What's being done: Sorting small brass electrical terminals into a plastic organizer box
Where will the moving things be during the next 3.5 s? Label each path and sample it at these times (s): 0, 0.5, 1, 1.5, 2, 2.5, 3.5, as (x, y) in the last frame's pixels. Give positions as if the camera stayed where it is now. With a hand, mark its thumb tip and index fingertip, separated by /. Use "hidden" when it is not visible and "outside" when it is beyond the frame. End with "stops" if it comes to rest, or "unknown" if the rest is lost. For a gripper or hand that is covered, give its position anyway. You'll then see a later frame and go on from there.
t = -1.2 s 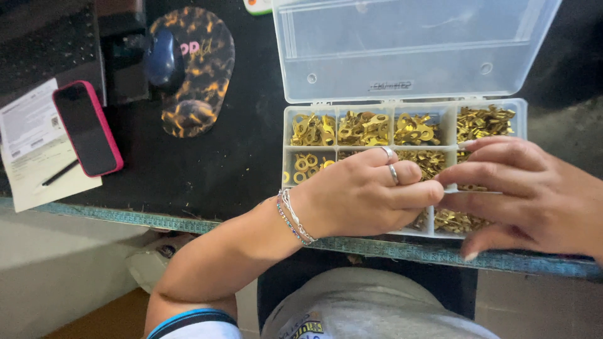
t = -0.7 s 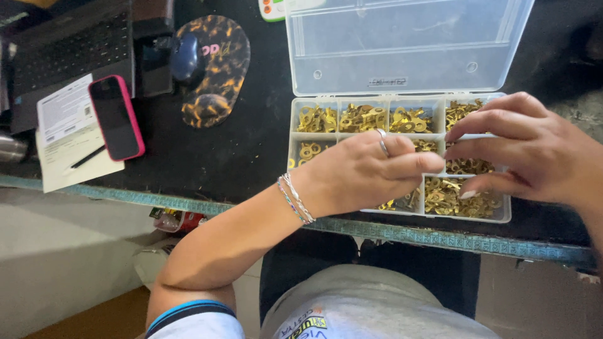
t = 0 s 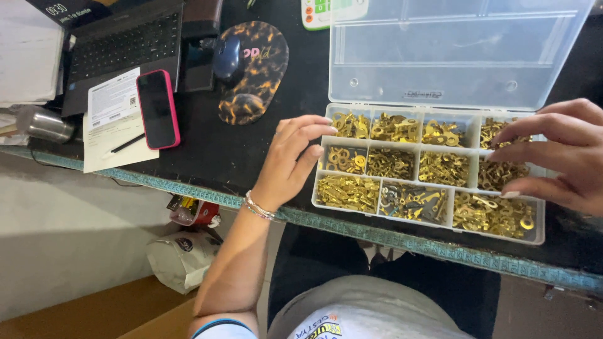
clear plastic organizer box of brass terminals: (429, 134) (429, 134) (429, 134) (429, 134) (429, 134) (429, 134) (410, 159)
left hand: (321, 151)/(334, 135) (324, 165)/(352, 143) (329, 163)/(347, 142) (327, 163)/(347, 146) (325, 162)/(344, 145) (325, 164)/(328, 155) (304, 115)/(318, 77)
right hand: (506, 196)/(490, 160) (520, 199)/(501, 151) (513, 201)/(509, 189) (519, 198)/(495, 173) (519, 174)/(496, 156) (490, 169)/(487, 163) (483, 272)/(536, 235)

